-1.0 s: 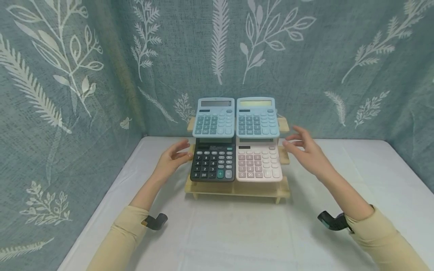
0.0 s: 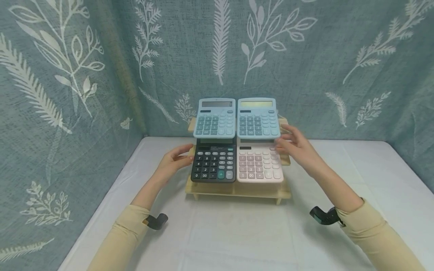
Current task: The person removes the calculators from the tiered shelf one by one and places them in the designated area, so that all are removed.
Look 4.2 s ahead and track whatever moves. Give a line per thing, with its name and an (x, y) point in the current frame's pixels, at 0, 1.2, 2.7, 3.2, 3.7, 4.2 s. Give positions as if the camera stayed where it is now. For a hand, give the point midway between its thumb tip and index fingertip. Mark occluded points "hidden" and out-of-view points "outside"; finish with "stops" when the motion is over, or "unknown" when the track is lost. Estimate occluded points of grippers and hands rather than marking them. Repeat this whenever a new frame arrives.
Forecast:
light blue calculator: (258, 118) (258, 119) (270, 121) (285, 118) (300, 120) (313, 125)
right hand: (269, 131) (266, 129) (279, 133) (294, 133) (308, 136) (320, 140)

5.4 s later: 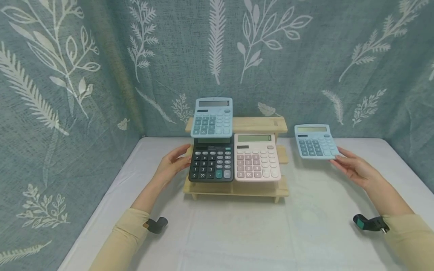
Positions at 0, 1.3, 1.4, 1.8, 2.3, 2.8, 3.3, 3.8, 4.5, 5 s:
right hand: (323, 149) (320, 154) (320, 155) (320, 157) (320, 161) (325, 162) (321, 159) (314, 152) (278, 141) (249, 139)

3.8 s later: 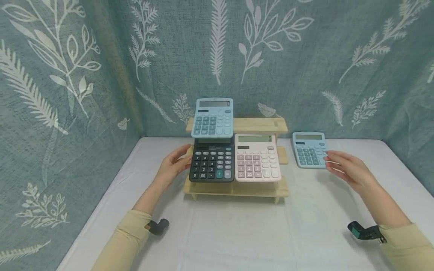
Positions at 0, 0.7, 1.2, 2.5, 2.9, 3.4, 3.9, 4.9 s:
light blue calculator: (214, 118) (214, 118) (214, 118) (214, 118) (214, 118) (213, 118) (213, 117) (224, 118)
right hand: (314, 152) (278, 142) (249, 140) (222, 129) (220, 128) (221, 127) (220, 127) (232, 128)

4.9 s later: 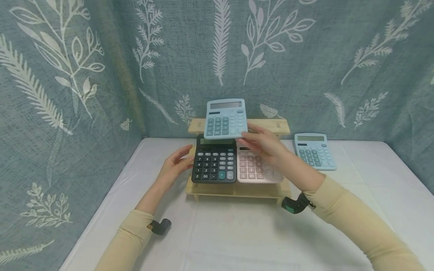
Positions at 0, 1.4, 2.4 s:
light blue calculator: (226, 119) (290, 120) (337, 130)
right hand: (234, 129) (298, 135) (346, 146)

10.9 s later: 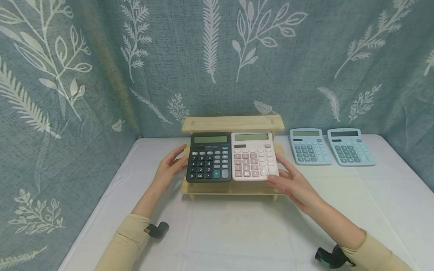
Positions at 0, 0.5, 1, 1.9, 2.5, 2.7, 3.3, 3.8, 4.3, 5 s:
pink calculator: (254, 157) (255, 157) (255, 157) (259, 160) (269, 164) (275, 165) (297, 164) (312, 164) (322, 167) (324, 173)
right hand: (261, 162) (260, 163) (261, 163) (267, 167) (279, 172) (285, 174) (306, 175) (320, 177) (330, 179) (333, 182)

